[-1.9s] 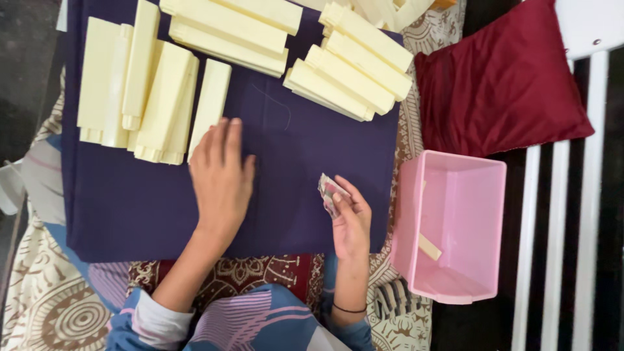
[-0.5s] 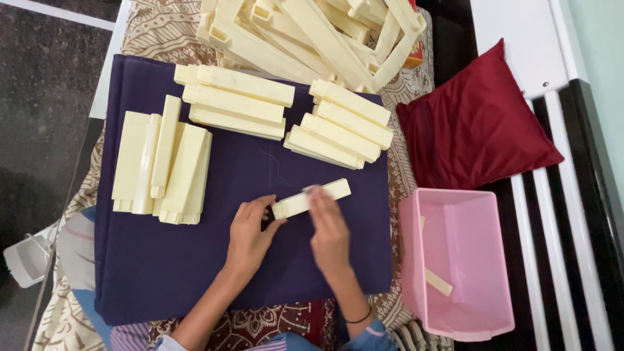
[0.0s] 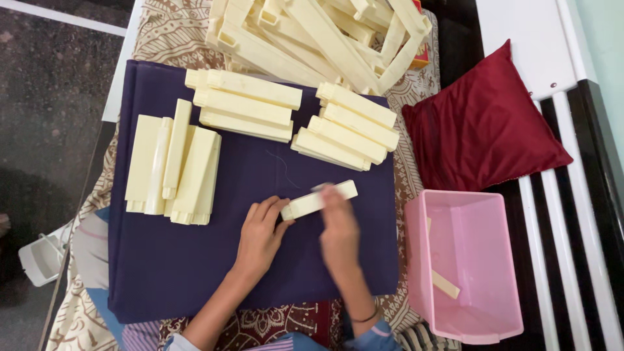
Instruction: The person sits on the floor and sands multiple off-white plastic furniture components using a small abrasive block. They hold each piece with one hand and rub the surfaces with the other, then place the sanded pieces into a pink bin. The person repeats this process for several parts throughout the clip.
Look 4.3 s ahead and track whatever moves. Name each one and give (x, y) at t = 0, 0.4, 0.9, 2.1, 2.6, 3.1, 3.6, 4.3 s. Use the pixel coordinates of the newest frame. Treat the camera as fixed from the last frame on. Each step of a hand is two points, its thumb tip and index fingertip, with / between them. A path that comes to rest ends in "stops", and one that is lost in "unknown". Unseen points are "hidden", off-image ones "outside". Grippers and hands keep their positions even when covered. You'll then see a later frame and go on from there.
small folded abrasive pad: (323, 189) (336, 184) (346, 184) (342, 184) (298, 226) (335, 200) (336, 210) (341, 214)
off-white plastic leg piece: (319, 200) (322, 201) (320, 203) (315, 203) (318, 193) (411, 213) (433, 254) (433, 254)
left hand: (290, 222)/(285, 201) (290, 221)/(288, 201) (288, 219)/(286, 208) (298, 223)/(291, 204) (284, 217)/(284, 195) (377, 231)/(375, 213) (424, 267)/(424, 247) (231, 186)/(219, 167)
right hand: (333, 215)/(325, 191) (342, 213)/(334, 185) (351, 208)/(343, 181) (355, 209)/(347, 182) (315, 226)/(308, 210) (350, 218)/(353, 201) stops

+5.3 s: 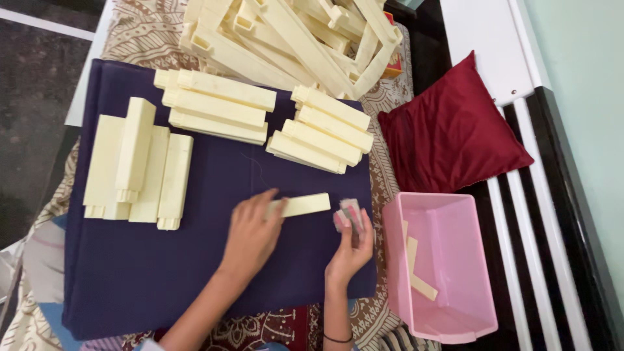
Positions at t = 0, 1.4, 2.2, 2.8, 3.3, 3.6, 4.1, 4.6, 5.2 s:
small folded abrasive pad: (348, 216) (312, 189) (294, 185) (289, 188) (313, 182) (253, 199) (262, 195) (284, 191) (323, 191)
off-white plastic leg piece: (297, 206) (284, 199) (285, 198) (285, 198) (283, 199) (287, 198) (285, 199) (283, 204) (279, 195)
left hand: (279, 219)/(283, 197) (260, 218)/(254, 201) (257, 222)/(248, 191) (257, 221)/(246, 190) (256, 221)/(246, 189) (252, 224)/(245, 187) (255, 222)/(244, 188) (252, 220)/(250, 199) (250, 212)/(245, 197)
right hand: (347, 221)/(361, 207) (319, 210)/(313, 185) (303, 211)/(291, 181) (300, 215)/(288, 186) (321, 207)/(312, 179) (269, 225)/(253, 203) (280, 220)/(262, 196) (295, 218)/(283, 189) (334, 210)/(328, 181)

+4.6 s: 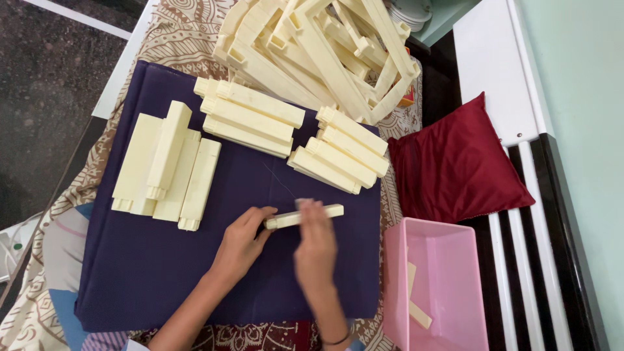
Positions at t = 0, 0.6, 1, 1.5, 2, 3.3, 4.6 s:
small folded abrasive pad: (305, 205) (340, 209) (325, 203) (268, 227) (286, 220) (335, 201) (322, 210)
left hand: (271, 229)/(273, 209) (272, 221)/(269, 207) (283, 238)/(275, 210) (262, 234)/(265, 206) (278, 238)/(270, 216) (283, 233)/(278, 220) (285, 246)/(298, 232)
right hand: (313, 232)/(305, 203) (349, 228)/(347, 199) (329, 228)/(327, 201) (272, 247)/(265, 234) (296, 235)/(282, 222) (336, 227)/(334, 201) (327, 232)/(323, 213)

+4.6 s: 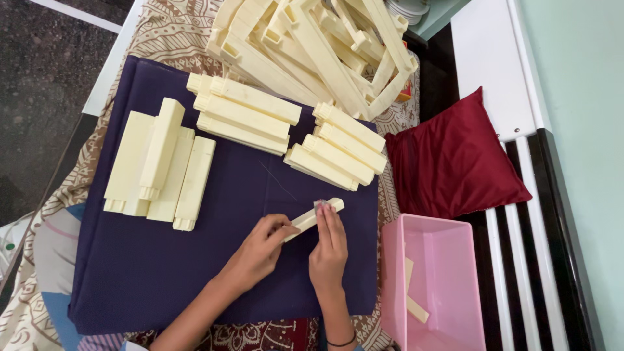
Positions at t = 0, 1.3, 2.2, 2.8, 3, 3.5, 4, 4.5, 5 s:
small folded abrasive pad: (321, 206) (341, 198) (323, 225) (323, 226) (324, 226) (327, 226) (326, 226) (350, 228) (314, 208)
off-white plastic leg piece: (310, 218) (309, 222) (457, 278) hidden hidden hidden hidden hidden hidden
off-white plastic leg piece: (162, 148) (162, 148) (162, 148) (162, 148) (162, 148) (177, 142) (181, 144) (319, 228) (312, 224)
left hand: (283, 242)/(296, 229) (283, 238)/(279, 230) (437, 280)/(423, 271) (352, 244)/(357, 226) (196, 183)/(166, 160) (180, 176)/(155, 154) (178, 178)/(160, 155) (302, 239)/(302, 224) (287, 247)/(285, 223)
right hand: (325, 228)/(322, 209) (346, 224)/(338, 196) (336, 233)/(335, 215) (333, 237)/(329, 222) (339, 232)/(337, 215) (340, 231)/(339, 215) (339, 231)/(337, 215) (361, 237)/(365, 220) (317, 230)/(309, 209)

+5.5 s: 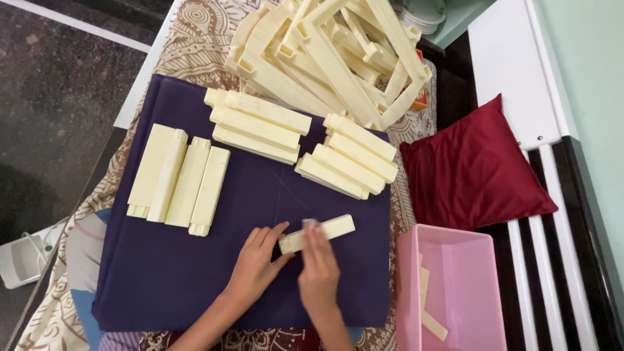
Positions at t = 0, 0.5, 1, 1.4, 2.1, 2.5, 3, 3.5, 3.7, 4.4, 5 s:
small folded abrasive pad: (310, 225) (315, 223) (332, 218) (342, 215) (324, 230) (288, 242) (311, 231) (302, 254) (350, 230) (342, 216) (334, 216)
left hand: (289, 257)/(285, 223) (290, 256)/(285, 222) (291, 257)/(286, 224) (291, 258)/(285, 224) (291, 258)/(286, 224) (287, 259)/(286, 224) (289, 258)/(283, 220) (287, 259)/(277, 215) (291, 251)/(287, 233) (286, 249)/(282, 238) (289, 246)/(285, 231)
right hand: (315, 254)/(306, 230) (305, 243)/(318, 222) (330, 240)/(332, 219) (338, 242)/(337, 222) (327, 247)/(330, 228) (300, 252)/(295, 240) (316, 248)/(314, 239) (307, 252)/(297, 248) (346, 234)/(352, 220) (342, 225)/(340, 211) (344, 232)/(341, 211)

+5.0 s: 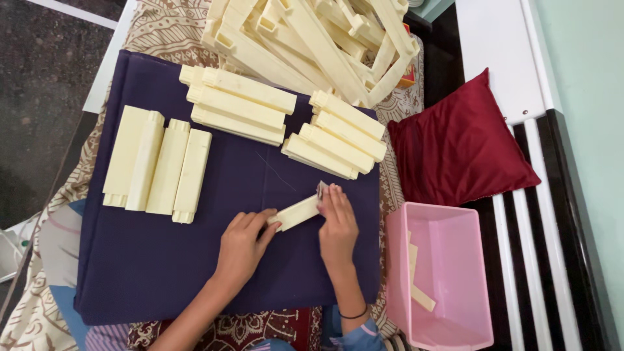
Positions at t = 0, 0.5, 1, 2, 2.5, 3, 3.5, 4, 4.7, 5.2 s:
small folded abrasive pad: (323, 193) (288, 208) (300, 199) (324, 190) (327, 193) (272, 237) (287, 209) (279, 213) (282, 214) (314, 188)
left hand: (278, 226)/(273, 211) (276, 233)/(268, 214) (274, 233)/(269, 214) (276, 235)/(269, 214) (274, 233)/(268, 213) (267, 240)/(270, 212) (274, 231)/(270, 220) (273, 235)/(269, 222) stops
right hand: (334, 209)/(330, 188) (293, 227)/(291, 216) (306, 221)/(301, 207) (327, 205)/(326, 189) (328, 208)/(325, 194) (288, 243)/(281, 234) (298, 224)/(292, 210) (291, 224)/(288, 217) (292, 220)/(288, 210) (324, 200)/(323, 187)

